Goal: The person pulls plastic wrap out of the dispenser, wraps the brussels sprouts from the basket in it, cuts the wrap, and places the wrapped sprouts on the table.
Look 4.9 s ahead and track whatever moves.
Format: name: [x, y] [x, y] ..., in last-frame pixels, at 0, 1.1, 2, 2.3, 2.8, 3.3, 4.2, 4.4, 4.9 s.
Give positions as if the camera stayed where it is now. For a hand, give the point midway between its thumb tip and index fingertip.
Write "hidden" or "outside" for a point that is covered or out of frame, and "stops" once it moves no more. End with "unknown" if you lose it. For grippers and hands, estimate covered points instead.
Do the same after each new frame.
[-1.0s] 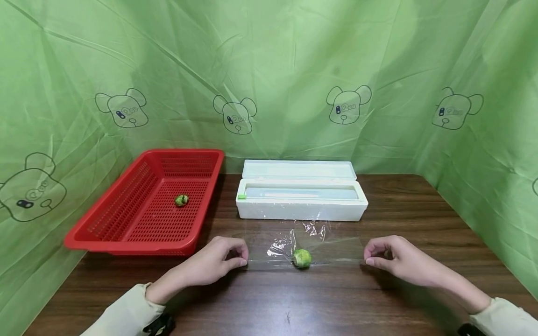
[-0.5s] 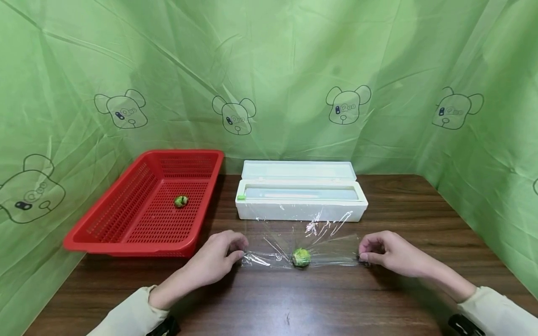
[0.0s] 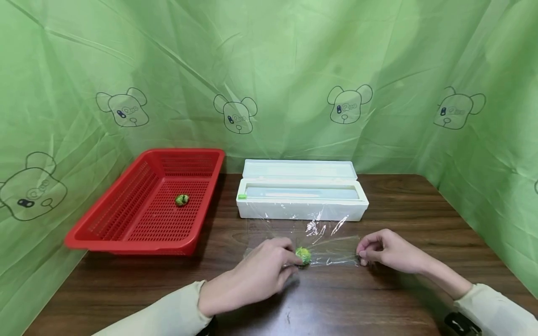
brussels sprout: [303, 256] [302, 256] [300, 253] [301, 252] [301, 250] [302, 247] [299, 244] [298, 242] [299, 239]
sheet of clear plastic wrap: [308, 243] [304, 237] [302, 235] [301, 233] [301, 230] [302, 227] stops
left hand: [299, 270] [300, 254] [297, 252] [298, 260] [300, 253] [298, 250] [297, 242] stops
right hand: [360, 257] [314, 266] [304, 257] [303, 255] [302, 250] [301, 247] [299, 246] [299, 245] [300, 240]

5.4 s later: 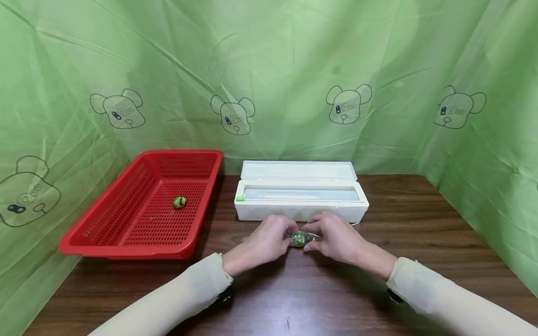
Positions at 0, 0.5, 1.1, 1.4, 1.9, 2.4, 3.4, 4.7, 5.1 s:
left hand: [292, 240] [293, 235] [293, 234] [293, 234] [293, 235] [293, 233] [252, 209] [241, 200] [240, 199]
right hand: [300, 243] [300, 240] [300, 234] [301, 233] [301, 233] [301, 233] [278, 209] [237, 200] [238, 200]

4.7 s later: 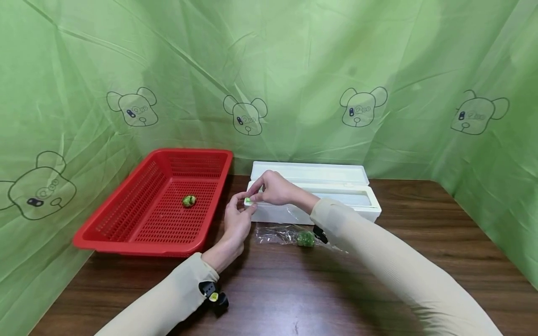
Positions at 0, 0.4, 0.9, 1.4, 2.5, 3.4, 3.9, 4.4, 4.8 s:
green slide cutter tab: [248, 200] [249, 199] [251, 199] [255, 200] [289, 202] [311, 202] [328, 203] [346, 204] [353, 205]
right hand: [247, 200] [248, 200] [249, 202] [253, 203] [287, 204] [311, 205] [328, 206] [345, 207] [353, 207]

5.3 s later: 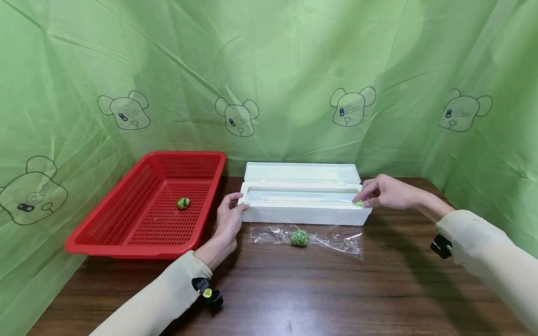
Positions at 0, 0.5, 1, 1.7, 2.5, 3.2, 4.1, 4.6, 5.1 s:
left hand: [243, 201] [243, 202] [245, 198] [255, 205] [252, 210] [251, 219] [251, 225] [253, 230] [254, 232]
right hand: [359, 206] [364, 206] [362, 209] [359, 211] [360, 217] [362, 224] [360, 232] [358, 237] [355, 242]

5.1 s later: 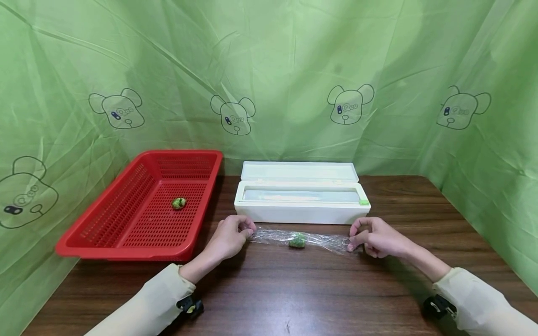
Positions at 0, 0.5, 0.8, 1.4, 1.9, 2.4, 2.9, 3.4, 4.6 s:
brussels sprout: [297, 241] [297, 241] [297, 241] [297, 239] [297, 240] [301, 251] [304, 254] stops
sheet of clear plastic wrap: [302, 240] [302, 239] [302, 239] [299, 239] [299, 240] [308, 256] [309, 258] [313, 260] [313, 264]
left hand: [251, 233] [259, 229] [282, 234] [287, 242] [288, 242] [292, 249] [296, 250] [296, 249] [304, 252]
right hand: [353, 241] [348, 238] [323, 237] [306, 242] [305, 244] [311, 261] [313, 265] [318, 263] [324, 273]

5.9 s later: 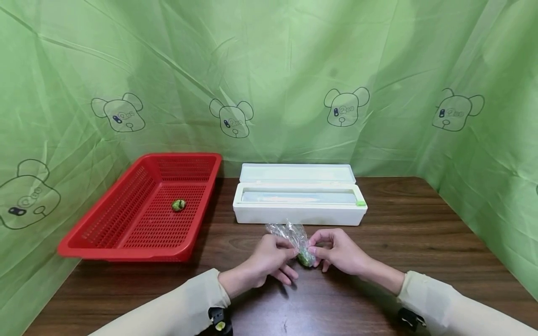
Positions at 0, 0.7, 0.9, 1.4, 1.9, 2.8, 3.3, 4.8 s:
sheet of clear plastic wrap: [298, 244] [302, 239] [302, 239] [304, 240] [301, 238] [300, 249] [299, 259] [299, 252]
left hand: [299, 254] [304, 247] [302, 246] [298, 242] [302, 243] [300, 249] [299, 253] [301, 260]
right hand: [308, 253] [310, 247] [310, 249] [303, 241] [302, 236] [301, 243] [303, 267] [301, 261]

